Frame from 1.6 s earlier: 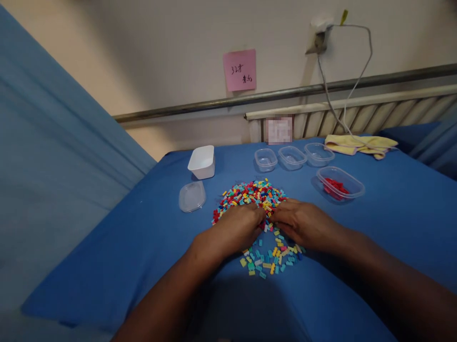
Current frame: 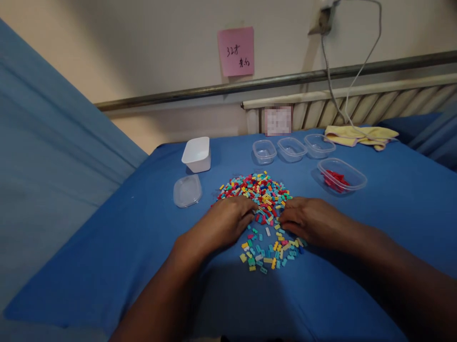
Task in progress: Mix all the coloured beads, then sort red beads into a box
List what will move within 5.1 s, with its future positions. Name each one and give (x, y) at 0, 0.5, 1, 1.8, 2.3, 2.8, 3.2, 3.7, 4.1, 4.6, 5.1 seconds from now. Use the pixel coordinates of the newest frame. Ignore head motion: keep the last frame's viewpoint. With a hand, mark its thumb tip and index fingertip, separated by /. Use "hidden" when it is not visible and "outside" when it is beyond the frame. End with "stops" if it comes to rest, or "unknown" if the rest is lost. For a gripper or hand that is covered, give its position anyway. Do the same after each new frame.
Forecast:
small bunch of red beads: hidden hidden hidden (269, 211) (272, 201) (271, 204) (273, 206) (299, 176) (359, 159) hidden hidden
left hand: (251, 216)/(256, 218) (251, 220)/(255, 226) (266, 220)/(262, 225) (263, 216)/(263, 218) (271, 205)/(275, 203) (268, 210)/(274, 202) (267, 206)/(275, 208) (251, 198)/(253, 203) (242, 219)/(249, 224) (243, 217)/(247, 220) (226, 221)/(236, 227)
right hand: (283, 224)/(284, 230) (278, 213)/(279, 219) (281, 214)/(282, 218) (274, 216)/(268, 214) (271, 206)/(271, 201) (269, 210)/(268, 203) (267, 215)/(262, 205) (300, 181)/(298, 173) (358, 150)/(361, 149) (341, 151)/(331, 154) (271, 217)/(262, 218)

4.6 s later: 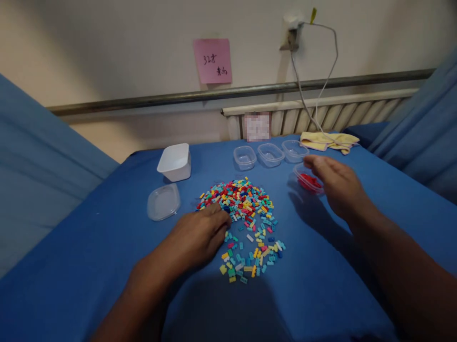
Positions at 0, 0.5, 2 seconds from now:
left hand: (223, 229)/(228, 232) (204, 236)/(215, 241) (220, 261)/(218, 266)
right hand: (310, 160)/(303, 162) (252, 226)/(243, 228) (265, 218)/(260, 219)

